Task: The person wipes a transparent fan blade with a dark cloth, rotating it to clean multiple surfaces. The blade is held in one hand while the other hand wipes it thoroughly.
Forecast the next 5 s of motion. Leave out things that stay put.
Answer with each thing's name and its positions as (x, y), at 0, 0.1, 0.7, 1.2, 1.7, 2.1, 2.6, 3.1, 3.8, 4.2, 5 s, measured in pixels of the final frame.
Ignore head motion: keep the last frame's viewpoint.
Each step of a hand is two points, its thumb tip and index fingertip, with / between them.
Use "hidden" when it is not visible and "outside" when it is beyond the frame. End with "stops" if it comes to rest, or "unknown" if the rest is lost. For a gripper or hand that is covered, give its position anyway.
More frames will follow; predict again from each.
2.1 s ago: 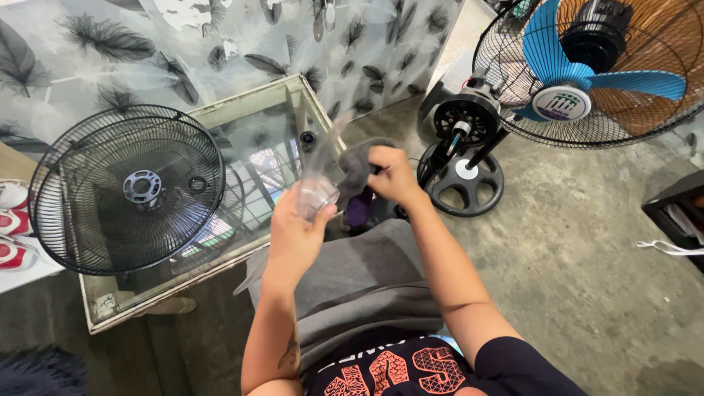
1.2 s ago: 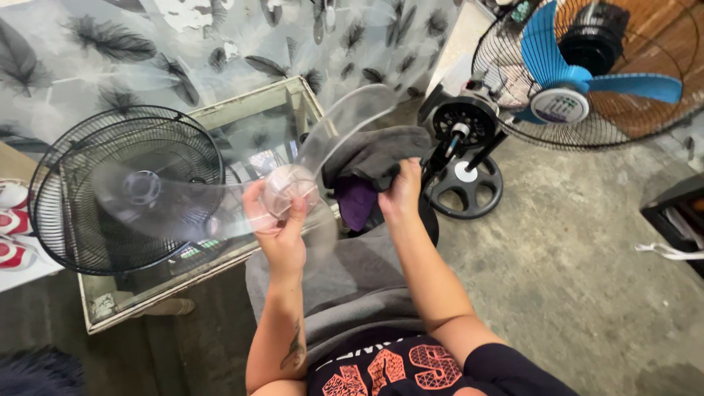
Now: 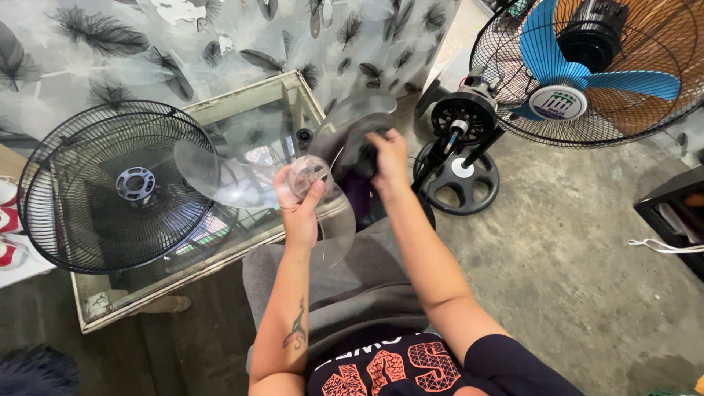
transparent fan blade: (309, 178) (305, 182) (307, 179) (303, 167) (274, 149) (282, 144) (300, 150) (238, 136) (247, 157) (264, 189) (277, 206)
dark gray cloth: (357, 148) (369, 148) (352, 143) (337, 165) (341, 196) (341, 193) (340, 171) (333, 207) (346, 139) (324, 122) (289, 157)
left hand: (320, 185)/(294, 166) (315, 190)/(288, 171) (316, 187)/(291, 168) (317, 171)/(291, 157) (280, 146)/(255, 136) (294, 145)/(264, 132) (307, 151)/(282, 140) (238, 135)/(218, 131) (308, 189)/(295, 168) (268, 175)/(240, 150) (250, 174)/(254, 166)
right hand: (367, 135)/(368, 129) (382, 128)/(382, 123) (370, 138)/(371, 125) (337, 161)/(331, 154) (343, 190)/(342, 179) (339, 191)/(340, 174) (333, 170)/(335, 149) (332, 195)/(330, 186) (347, 136)/(342, 116) (324, 119)/(312, 101) (285, 158)/(285, 146)

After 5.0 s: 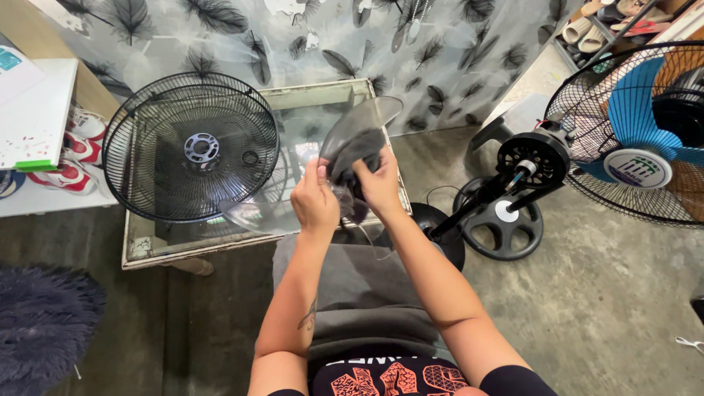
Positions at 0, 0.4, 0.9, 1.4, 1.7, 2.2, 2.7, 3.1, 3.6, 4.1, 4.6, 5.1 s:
transparent fan blade: (337, 201) (336, 202) (339, 207) (342, 212) (341, 211) (354, 209) (360, 218) (356, 222) (351, 220) (341, 230) (332, 234) (327, 230)
dark gray cloth: (356, 157) (355, 171) (364, 150) (348, 161) (352, 187) (358, 162) (382, 157) (381, 164) (368, 188) (380, 169) (392, 165) (360, 190)
left hand: (320, 165)/(325, 159) (316, 165)/(321, 159) (324, 175)/(327, 177) (325, 181)/(330, 184) (322, 174)/(326, 174) (349, 180)/(344, 183) (359, 190)/(353, 195) (353, 191)/(348, 196) (341, 185)/(337, 187) (352, 200)/(335, 202) (352, 202)/(336, 209) (355, 207)/(345, 204)
right hand: (352, 158)/(356, 146) (348, 181)/(346, 163) (365, 148)/(367, 138) (365, 152)/(367, 143) (343, 189)/(344, 169) (368, 152)/(374, 144) (409, 138)/(406, 132) (403, 147)/(404, 140) (354, 187)/(356, 173) (390, 147)/(398, 138) (387, 170)/(380, 157) (366, 199)/(355, 186)

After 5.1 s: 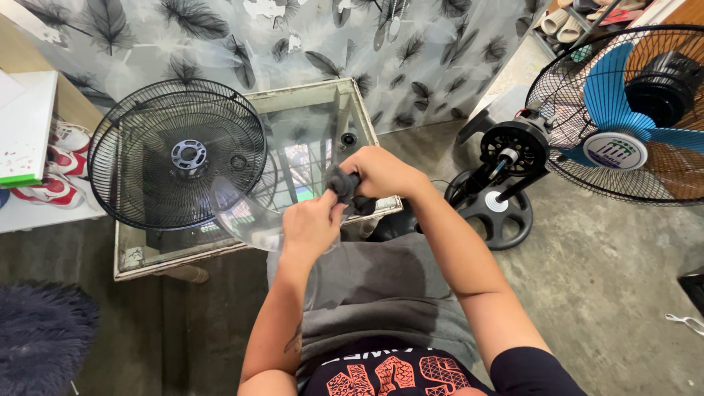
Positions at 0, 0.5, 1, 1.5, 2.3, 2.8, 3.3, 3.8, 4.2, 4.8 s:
transparent fan blade: (317, 229) (315, 227) (322, 216) (324, 210) (325, 210) (333, 198) (361, 188) (356, 185) (369, 187) (383, 181)
dark gray cloth: (348, 187) (381, 169) (387, 160) (363, 173) (398, 165) (406, 147) (367, 122) (370, 156) (378, 135) (404, 117)
left hand: (344, 204)/(334, 201) (333, 197)/(325, 202) (356, 193)/(332, 194) (373, 201)/(338, 189) (359, 192)/(333, 189) (353, 170)/(328, 175) (365, 156)/(350, 162) (357, 148)/(346, 157) (373, 164)/(356, 163) (394, 192)/(365, 173)
right hand: (354, 196)/(343, 183) (376, 175)/(371, 162) (381, 164)/(377, 153) (366, 182)/(364, 167) (395, 160)/(393, 149) (432, 115)/(435, 110) (395, 125)/(396, 111) (361, 162)/(365, 147) (375, 119)/(378, 113) (440, 81)/(424, 96)

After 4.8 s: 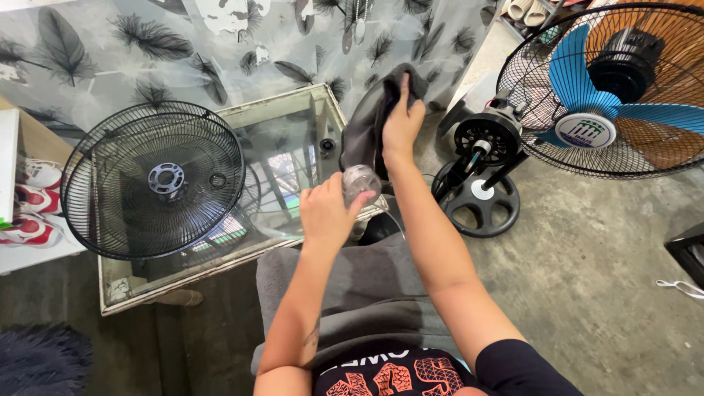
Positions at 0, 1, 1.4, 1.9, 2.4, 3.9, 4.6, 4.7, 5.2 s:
transparent fan blade: (360, 185) (352, 182) (351, 180) (326, 172) (298, 159) (331, 156) (327, 164) (326, 162) (310, 159)
dark gray cloth: (376, 119) (364, 159) (361, 154) (379, 142) (425, 135) (372, 150) (367, 163) (368, 163) (364, 169)
left hand: (372, 194)/(341, 178) (364, 182)/(334, 168) (360, 181)/(333, 171) (334, 174)/(311, 176) (300, 159)/(292, 159) (339, 161)/(318, 155) (335, 167)/(315, 166) (332, 166)/(314, 164) (305, 160)/(303, 161)
right hand: (406, 80)/(393, 97) (353, 161)/(350, 148) (350, 155)/(349, 147) (400, 139)/(398, 129) (428, 150)/(425, 121) (361, 157)/(358, 140) (360, 165)/(356, 151) (361, 168)/(357, 155) (374, 189)/(367, 159)

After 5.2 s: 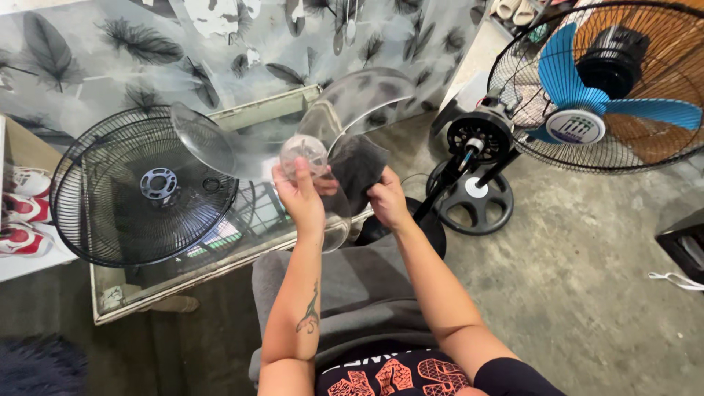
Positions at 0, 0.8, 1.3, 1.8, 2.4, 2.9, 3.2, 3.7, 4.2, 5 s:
transparent fan blade: (304, 158) (313, 158) (331, 169) (329, 185) (312, 192) (296, 200) (305, 193) (310, 184) (302, 186) (320, 182)
dark gray cloth: (357, 168) (362, 160) (367, 159) (382, 152) (389, 157) (381, 135) (360, 156) (354, 156) (387, 155) (353, 144)
left hand: (299, 159)/(297, 161) (310, 160)/(306, 161) (334, 174)/(322, 170) (328, 193)/(321, 188) (311, 196)/(304, 192) (305, 198)/(281, 195) (324, 195)/(290, 184) (325, 191)/(296, 180) (307, 183)/(295, 179) (324, 179)/(314, 179)
right hand: (368, 188)/(361, 157) (362, 175)/(365, 149) (361, 143)/(367, 132) (396, 123)/(399, 118) (408, 121)/(411, 117) (382, 165)/(386, 160) (369, 182)/(360, 173) (363, 177)/(351, 160) (395, 150)/(392, 139) (363, 144)/(375, 126)

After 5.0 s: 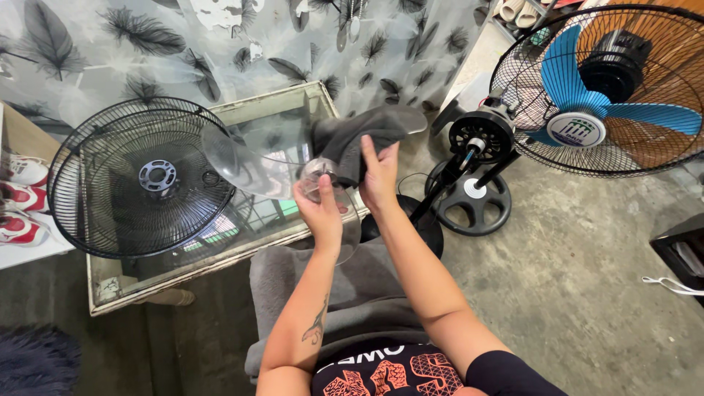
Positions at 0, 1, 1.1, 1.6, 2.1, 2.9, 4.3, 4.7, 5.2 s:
transparent fan blade: (320, 179) (290, 191) (283, 193) (302, 199) (328, 201) (302, 192) (335, 169) (337, 151) (321, 150)
dark gray cloth: (354, 141) (380, 181) (384, 185) (370, 188) (369, 186) (385, 175) (367, 178) (365, 161) (342, 169)
left hand: (325, 176)/(314, 176) (297, 189)/(284, 186) (294, 192)/(276, 183) (324, 209)/(300, 190) (343, 213)/(318, 191) (310, 188)/(290, 184) (343, 167)/(324, 165) (351, 180)/(326, 153) (310, 164)/(307, 143)
right hand: (365, 142)/(376, 123) (385, 149)/(387, 143) (376, 168)/(380, 157) (356, 197)/(366, 182) (350, 207)/(356, 198) (383, 161)/(387, 151) (361, 159)/(363, 152) (356, 162)/(364, 151) (349, 202)/(337, 187)

